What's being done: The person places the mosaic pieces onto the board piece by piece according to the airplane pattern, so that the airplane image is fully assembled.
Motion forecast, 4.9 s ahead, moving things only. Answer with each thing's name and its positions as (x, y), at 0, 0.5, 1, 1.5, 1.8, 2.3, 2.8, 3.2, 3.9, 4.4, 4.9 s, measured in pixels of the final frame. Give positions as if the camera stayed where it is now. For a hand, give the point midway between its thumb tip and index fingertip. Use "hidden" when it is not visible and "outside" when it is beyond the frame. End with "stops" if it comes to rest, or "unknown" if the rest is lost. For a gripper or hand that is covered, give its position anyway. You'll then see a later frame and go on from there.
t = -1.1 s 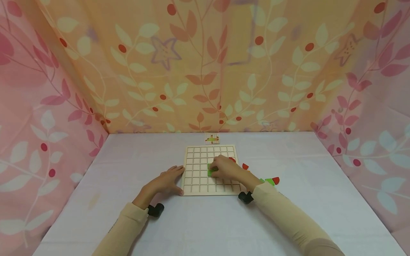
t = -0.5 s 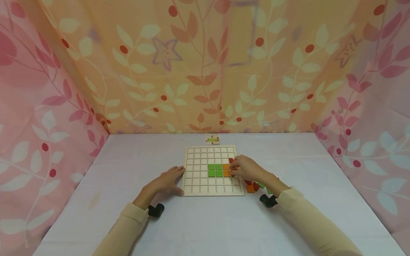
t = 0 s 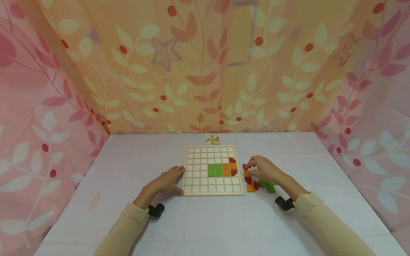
green square tile: (262, 183) (262, 183) (261, 182) (262, 183) (262, 183) (261, 182) (260, 177) (256, 173) (246, 166) (236, 164) (226, 162)
right hand: (245, 174) (255, 181) (259, 186) (260, 187) (260, 187) (260, 186) (259, 180) (255, 175) (244, 169) (234, 166) (223, 165)

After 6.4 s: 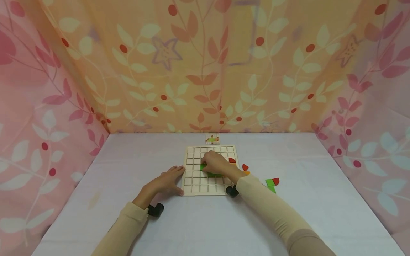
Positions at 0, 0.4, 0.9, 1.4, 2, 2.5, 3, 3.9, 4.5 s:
right hand: (202, 170) (201, 169) (201, 170) (203, 169) (233, 168) (255, 175) (267, 182) (268, 185) (264, 185)

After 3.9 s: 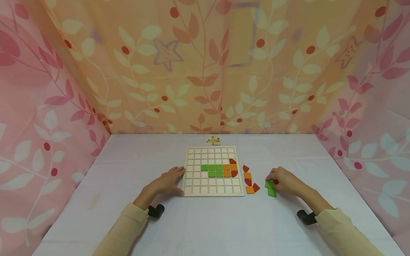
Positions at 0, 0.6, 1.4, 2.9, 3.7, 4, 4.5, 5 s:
green square tile: (269, 184) (265, 184) (264, 182) (240, 170) (222, 168) (215, 168) (207, 170) (203, 173)
right hand: (269, 186) (264, 186) (263, 185) (238, 173) (220, 171) (213, 171) (204, 174) (201, 176)

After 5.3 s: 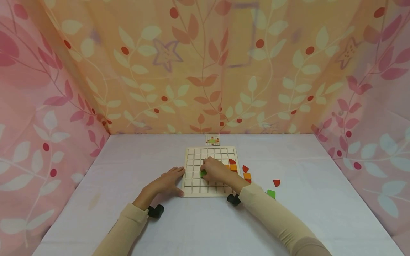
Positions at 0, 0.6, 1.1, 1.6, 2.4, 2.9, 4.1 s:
right hand: (201, 177) (205, 176) (227, 178) (250, 182) (268, 195) (271, 197) (271, 197)

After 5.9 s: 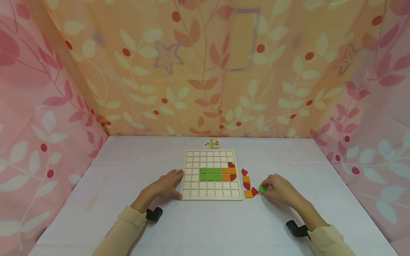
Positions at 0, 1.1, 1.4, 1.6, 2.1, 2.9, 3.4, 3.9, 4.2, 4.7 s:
green square tile: (263, 189) (230, 171) (221, 170) (216, 170) (205, 172) (195, 176) stops
right hand: (262, 192) (229, 174) (220, 174) (214, 173) (201, 175) (193, 178) (193, 179) (193, 180) (192, 178) (204, 173)

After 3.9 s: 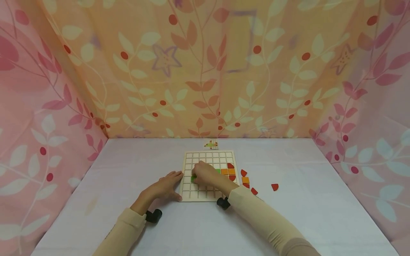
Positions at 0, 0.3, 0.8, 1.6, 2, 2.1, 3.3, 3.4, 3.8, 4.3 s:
right hand: (193, 181) (192, 179) (203, 175) (238, 172) (244, 175) (246, 175) (248, 177) (248, 177) (247, 177) (246, 174)

